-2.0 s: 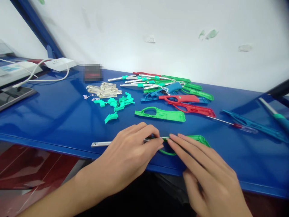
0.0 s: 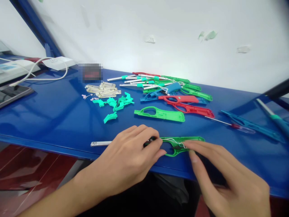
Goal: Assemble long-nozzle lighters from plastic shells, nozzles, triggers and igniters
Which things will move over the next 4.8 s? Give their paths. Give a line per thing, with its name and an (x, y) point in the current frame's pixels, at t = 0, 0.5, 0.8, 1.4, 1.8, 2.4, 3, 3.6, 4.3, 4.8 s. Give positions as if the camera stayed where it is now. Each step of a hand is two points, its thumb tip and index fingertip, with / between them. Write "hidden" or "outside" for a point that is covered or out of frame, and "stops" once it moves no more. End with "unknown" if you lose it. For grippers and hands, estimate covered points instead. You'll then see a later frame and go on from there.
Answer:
green lighter shell with metal nozzle and igniter: (172, 145) (172, 145) (172, 145) (172, 146) (173, 149) (174, 153) (173, 153) (174, 153) (175, 153) (176, 153)
left hand: (163, 151)/(162, 146) (163, 150)/(162, 147) (164, 151)/(163, 147) (163, 150)/(162, 147) (168, 157)/(163, 149) (168, 160)/(163, 151) (168, 159)/(163, 151) (168, 159)/(163, 151) (163, 156)/(169, 154) (167, 157)/(170, 153)
right hand: (194, 155)/(186, 149) (193, 159)/(184, 150) (191, 159)/(182, 149) (191, 157)/(184, 148) (199, 161)/(190, 155) (196, 161)/(187, 159) (195, 163)/(185, 158) (193, 162)/(185, 158) (193, 164)/(184, 158) (195, 164)/(186, 159)

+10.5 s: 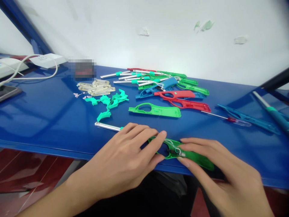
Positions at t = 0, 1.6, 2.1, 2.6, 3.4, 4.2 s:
green lighter shell with metal nozzle and igniter: (172, 148) (169, 140) (168, 140) (170, 140) (169, 137) (168, 144)
teal plastic trigger: (104, 115) (102, 108) (127, 120) (143, 135) (173, 152) (176, 145)
left hand: (162, 153)/(167, 135) (101, 108)/(102, 111) (127, 117)/(132, 98) (146, 132)/(143, 129) (172, 164)/(177, 169) (167, 136)/(172, 139)
right hand: (184, 159)/(181, 151) (186, 153)/(185, 145) (187, 152)/(186, 148) (186, 152)/(184, 147) (174, 164)/(172, 155) (195, 151)/(188, 142)

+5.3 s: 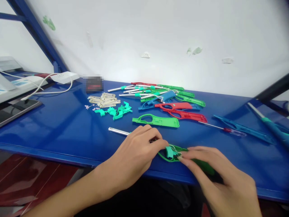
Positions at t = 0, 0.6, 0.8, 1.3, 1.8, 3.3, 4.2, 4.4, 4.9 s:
green lighter shell with metal nozzle and igniter: (167, 151) (168, 152) (169, 153) (171, 155) (174, 157) (177, 162) (179, 162) (182, 162) (182, 162)
teal plastic trigger: (170, 152) (171, 153) (172, 154) (175, 154) (178, 158) (181, 158) (182, 155) stops
left hand: (153, 144)/(167, 147) (155, 143)/(168, 148) (161, 144)/(166, 149) (164, 143)/(166, 150) (167, 145)/(167, 153) (169, 147)/(173, 152) (174, 149)/(175, 151) (176, 151)/(176, 153) (177, 152)/(177, 155)
right hand: (187, 158)/(183, 159) (185, 158)/(182, 162) (185, 159)/(183, 162) (187, 163)/(185, 159) (190, 159)/(191, 161) (192, 155)/(197, 157) (194, 155)/(200, 161) (195, 154)/(201, 163) (195, 155)/(204, 168)

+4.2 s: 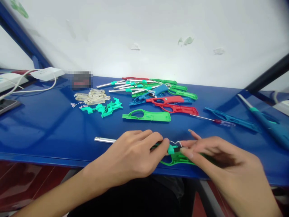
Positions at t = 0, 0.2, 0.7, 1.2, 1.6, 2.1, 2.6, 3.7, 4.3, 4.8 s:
green lighter shell with metal nozzle and igniter: (168, 157) (171, 157) (171, 157) (172, 156) (174, 158) (174, 157) (176, 160) (176, 162) (176, 162) (165, 158)
teal plastic trigger: (171, 149) (172, 150) (172, 150) (172, 150) (173, 154) (174, 156) (176, 157) (175, 160) (174, 160) (168, 156)
left hand: (163, 144)/(165, 146) (164, 146)/(166, 148) (166, 147)/(167, 150) (166, 147)/(167, 151) (165, 150)/(165, 157) (167, 152)/(167, 160) (171, 156)/(167, 164) (172, 162)/(162, 174) (170, 162)/(163, 171) (165, 152)/(163, 151)
right hand: (183, 149)/(189, 154) (185, 148)/(190, 156) (184, 149)/(193, 161) (184, 150)/(198, 165) (184, 152)/(198, 166) (190, 154)/(201, 176) (182, 159)/(191, 156) (178, 157)/(188, 169) (177, 157)/(187, 166) (180, 158)/(184, 166)

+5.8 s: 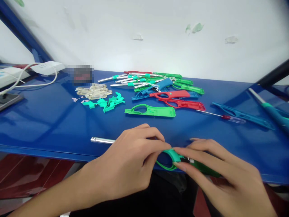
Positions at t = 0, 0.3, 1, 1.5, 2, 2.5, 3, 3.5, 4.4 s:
left hand: (157, 149)/(172, 157) (161, 147)/(165, 151) (160, 144)/(162, 149) (159, 144)/(163, 150) (155, 147)/(164, 151) (153, 157)/(170, 149) (162, 163)/(170, 152) (166, 166)/(168, 152) (164, 154)/(171, 150)
right hand: (180, 160)/(174, 155) (183, 159)/(177, 152) (183, 159)/(176, 153) (179, 159)/(174, 152) (181, 161)/(174, 150) (186, 163)/(174, 154) (183, 162)/(171, 152) (198, 164)/(194, 158) (190, 163)/(187, 167)

